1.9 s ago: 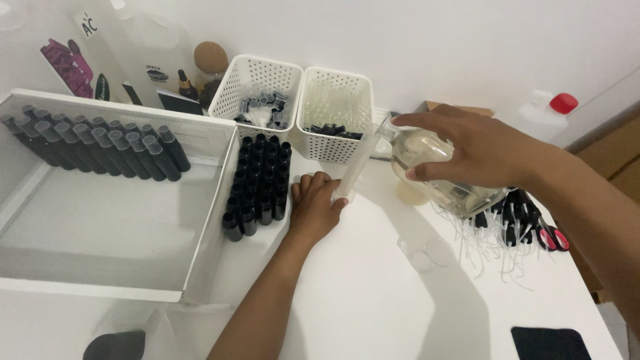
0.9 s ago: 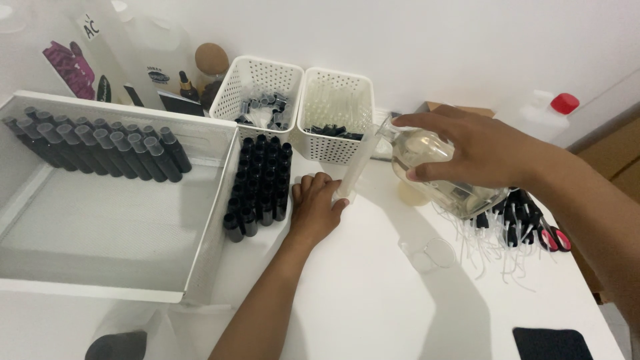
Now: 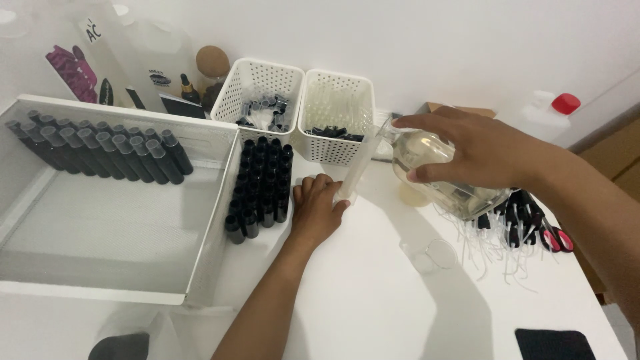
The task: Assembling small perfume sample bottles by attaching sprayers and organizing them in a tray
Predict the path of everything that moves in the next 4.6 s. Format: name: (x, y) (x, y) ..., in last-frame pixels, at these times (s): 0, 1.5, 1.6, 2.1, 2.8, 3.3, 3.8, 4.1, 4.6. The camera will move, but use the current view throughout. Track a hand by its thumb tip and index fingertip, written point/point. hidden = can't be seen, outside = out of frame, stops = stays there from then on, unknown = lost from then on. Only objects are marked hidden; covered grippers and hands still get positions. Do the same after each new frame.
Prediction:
clear glass bottle of yellowish liquid: (442, 173) (442, 174) (442, 173) (442, 173) (441, 174) (403, 175) (391, 170) (392, 165) (398, 159)
right hand: (413, 177)/(395, 122) (413, 177)/(394, 122) (413, 176)/(394, 121) (413, 176)/(394, 121) (413, 177)/(395, 123) (391, 188)/(403, 137) (381, 176)/(403, 136) (393, 170)/(415, 127) (411, 170)/(428, 128)

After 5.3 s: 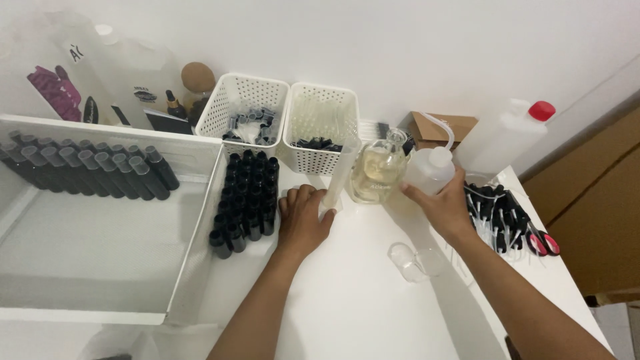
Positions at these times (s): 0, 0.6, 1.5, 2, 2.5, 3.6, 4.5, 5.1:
plastic squeeze bottle with curved spout: (428, 177) (452, 195) (444, 194) (464, 189) (462, 188) (463, 187) (459, 187) (456, 189)
right hand: (398, 188)/(443, 168) (438, 200)/(456, 155) (432, 198)/(450, 153) (452, 192)/(475, 147) (451, 191)/(474, 146) (452, 190)/(475, 145) (446, 190)/(469, 145) (443, 192)/(465, 145)

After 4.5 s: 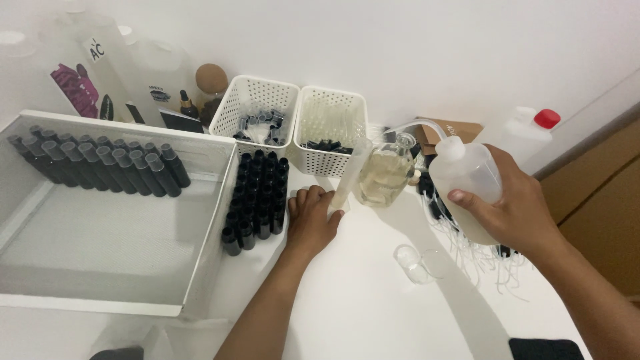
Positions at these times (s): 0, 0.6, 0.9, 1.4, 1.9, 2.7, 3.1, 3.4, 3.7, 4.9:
plastic squeeze bottle with curved spout: (468, 190) (465, 192) (465, 191) (465, 190) (461, 190) (441, 179) (440, 181) (439, 171) stops
small clear glass beaker: (420, 264) (420, 264) (420, 264) (420, 264) (420, 264) (420, 264) (420, 264) (420, 264) (423, 254) (337, 192)
left hand: (340, 213)/(335, 198) (340, 213)/(335, 199) (340, 213)/(335, 196) (340, 212)/(335, 199) (341, 212)/(334, 197) (326, 199)/(330, 185) (321, 197)/(325, 189) (316, 202)/(322, 191) (319, 199)/(329, 197) (342, 199)/(329, 182)
right hand: (456, 193)/(478, 150) (453, 195)/(474, 150) (452, 194)/(476, 150) (452, 194)/(475, 149) (448, 194)/(471, 148) (431, 181)/(459, 161) (420, 188)/(452, 163) (463, 236)/(463, 201) (431, 268)/(428, 242) (354, 170)/(356, 158)

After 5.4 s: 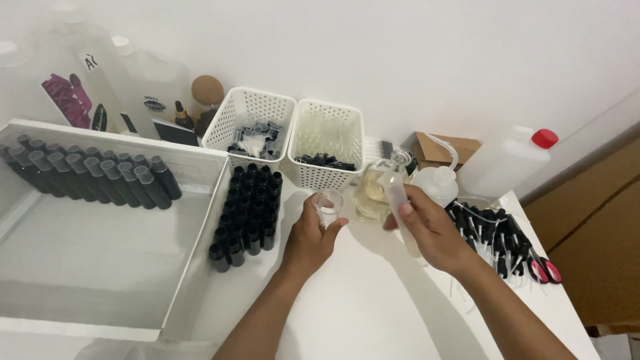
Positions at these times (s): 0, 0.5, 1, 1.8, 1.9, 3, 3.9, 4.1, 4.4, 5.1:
translucent graduated cylinder: (404, 216) (411, 208) (404, 202) (402, 202) (402, 202) (401, 200) (404, 198) stops
small clear glass beaker: (327, 207) (332, 212) (338, 211) stops
left hand: (342, 219)/(322, 200) (342, 226)/(328, 203) (347, 229)/(331, 202) stops
right hand: (404, 202)/(385, 190) (406, 204)/(392, 191) (395, 201)/(383, 187) (391, 200)/(384, 188) (391, 200)/(384, 188) (390, 199)/(382, 187) stops

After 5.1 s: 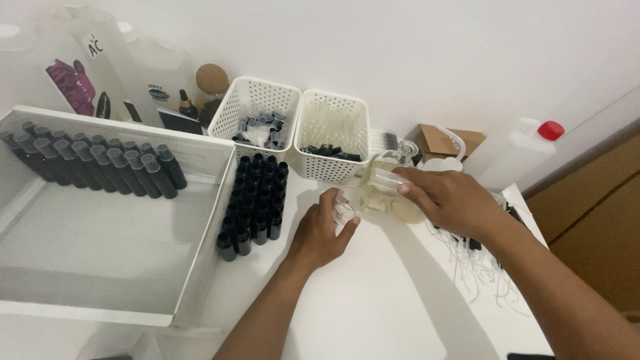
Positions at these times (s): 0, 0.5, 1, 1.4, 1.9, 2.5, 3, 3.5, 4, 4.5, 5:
translucent graduated cylinder: (413, 186) (413, 187) (413, 186) (413, 186) (413, 186) (414, 185) (413, 184) (409, 186) (387, 201) (389, 202) (361, 179)
small clear glass beaker: (347, 203) (347, 203) (347, 203) (347, 204) (348, 205) (347, 204) (347, 206) (347, 206) (348, 210) (347, 207) (333, 201)
left hand: (355, 223)/(340, 195) (356, 222)/(341, 195) (355, 222)/(339, 195) (356, 223)/(340, 195) (355, 223)/(340, 195) (356, 222)/(341, 196) (355, 222)/(340, 195) (353, 225)/(340, 196) (352, 225)/(342, 194) (353, 223)/(339, 194) (342, 216)/(323, 188)
right hand: (401, 185)/(394, 173) (400, 187)/(392, 173) (400, 185)/(394, 174) (400, 184)/(393, 172) (400, 187)/(395, 173) (400, 185)/(393, 171) (401, 185)/(393, 172) (397, 187)/(392, 173) (385, 203)/(382, 191) (390, 206)/(387, 194) (355, 185)/(367, 169)

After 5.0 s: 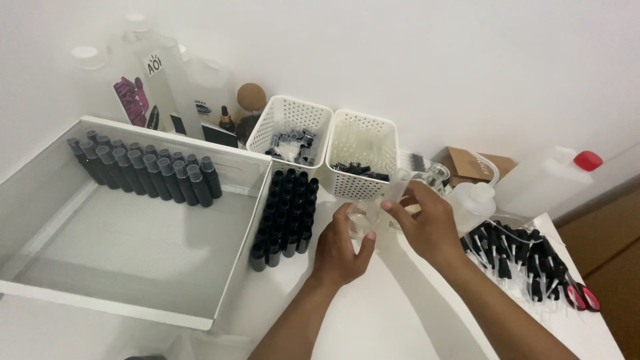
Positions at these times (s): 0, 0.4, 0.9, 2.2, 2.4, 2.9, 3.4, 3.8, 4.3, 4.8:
translucent graduated cylinder: (390, 200) (382, 189) stops
small clear glass beaker: (362, 220) (367, 221) (378, 228) (421, 229) (422, 229) (417, 230) (412, 230) (416, 227) (422, 222) (425, 215)
small black sample bottle: (258, 258) (258, 258) (258, 258) hidden hidden (264, 261) (281, 268) (356, 251) (365, 228) (354, 175)
left hand: (371, 235)/(353, 207) (375, 235)/(356, 208) (388, 245)/(368, 213) (309, 241)/(303, 232) (309, 237)/(307, 228) (246, 255)/(253, 252) (269, 273)/(269, 269) (356, 236)/(359, 236) (380, 205)/(358, 212) (359, 176)/(357, 162)
right hand: (384, 205)/(397, 190) (398, 193)/(419, 167) (370, 248)/(380, 206) (416, 249)/(417, 210) (417, 250)/(418, 210) (413, 249)/(415, 209) (409, 247)/(407, 210) (409, 248)/(413, 208) (413, 242)/(419, 205) (414, 232)/(421, 198)

